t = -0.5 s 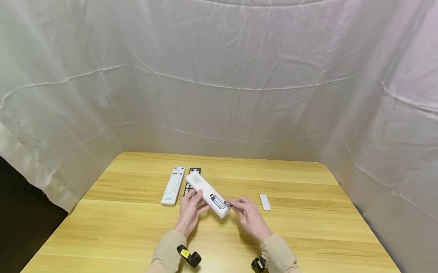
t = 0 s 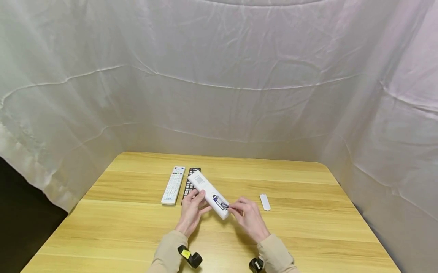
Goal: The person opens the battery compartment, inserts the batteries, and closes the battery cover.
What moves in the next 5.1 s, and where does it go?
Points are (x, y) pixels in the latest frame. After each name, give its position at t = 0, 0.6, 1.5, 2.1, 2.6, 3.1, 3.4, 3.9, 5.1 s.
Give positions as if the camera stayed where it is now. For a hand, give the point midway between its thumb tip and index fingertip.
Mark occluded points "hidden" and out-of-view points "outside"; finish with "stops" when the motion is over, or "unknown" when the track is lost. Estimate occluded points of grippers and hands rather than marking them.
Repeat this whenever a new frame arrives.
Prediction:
white remote control: (208, 195) (211, 196) (214, 197) (214, 199) (215, 199) stops
left hand: (205, 190) (207, 190) (209, 191) (209, 192) (211, 192) stops
right hand: (230, 210) (230, 210) (229, 210) (228, 211) (230, 213) (232, 213) (232, 213) (232, 214) (253, 196)

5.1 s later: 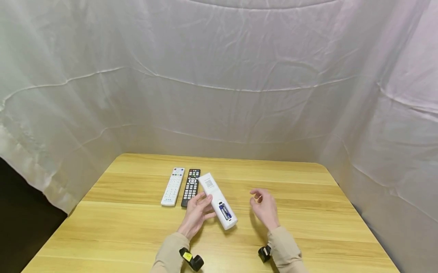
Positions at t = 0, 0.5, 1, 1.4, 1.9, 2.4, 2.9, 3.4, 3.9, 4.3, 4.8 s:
white battery cover: hidden (263, 199) (263, 199) (262, 199) (262, 198) (261, 197) (255, 194) (242, 196) (230, 200) (228, 202) (229, 203)
right hand: (252, 197) (263, 191) (263, 192) (261, 195) (262, 196) (261, 197) (253, 192) (240, 194) (229, 197) (225, 199) (226, 200)

